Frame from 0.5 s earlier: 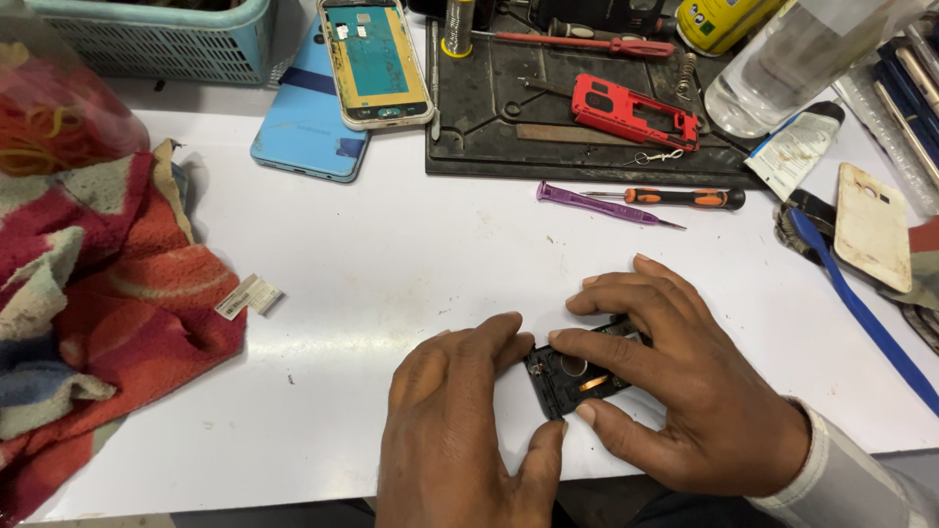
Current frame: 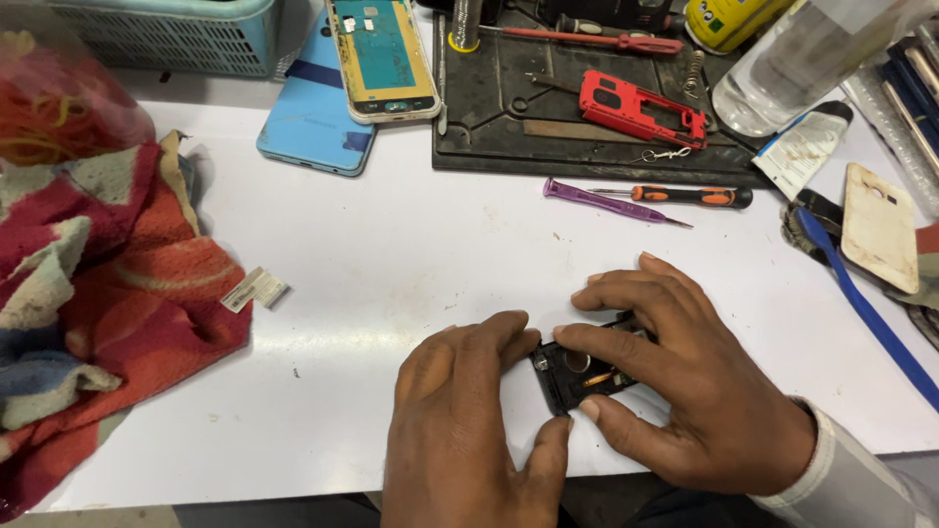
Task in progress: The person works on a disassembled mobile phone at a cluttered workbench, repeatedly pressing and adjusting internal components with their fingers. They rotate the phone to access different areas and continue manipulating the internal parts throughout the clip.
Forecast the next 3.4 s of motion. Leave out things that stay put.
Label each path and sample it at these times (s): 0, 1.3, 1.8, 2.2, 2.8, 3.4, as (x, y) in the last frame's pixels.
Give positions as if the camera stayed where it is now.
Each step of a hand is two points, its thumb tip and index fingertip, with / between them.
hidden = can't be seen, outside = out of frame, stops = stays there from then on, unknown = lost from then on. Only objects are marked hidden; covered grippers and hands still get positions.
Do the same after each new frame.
black disassembled phone with exposed circuit board: (607, 358) (607, 359) (617, 361) (582, 389) (564, 413) (592, 371)
left hand: (554, 432)/(515, 323) (560, 440)/(520, 321) (571, 442)/(535, 336) (537, 453)/(498, 374) (474, 417)/(462, 402) (506, 442)/(476, 341)
right hand: (598, 413)/(565, 333) (601, 423)/(572, 319) (657, 276)/(633, 217) (634, 232)/(632, 207) (622, 266)/(617, 241) (582, 423)/(546, 360)

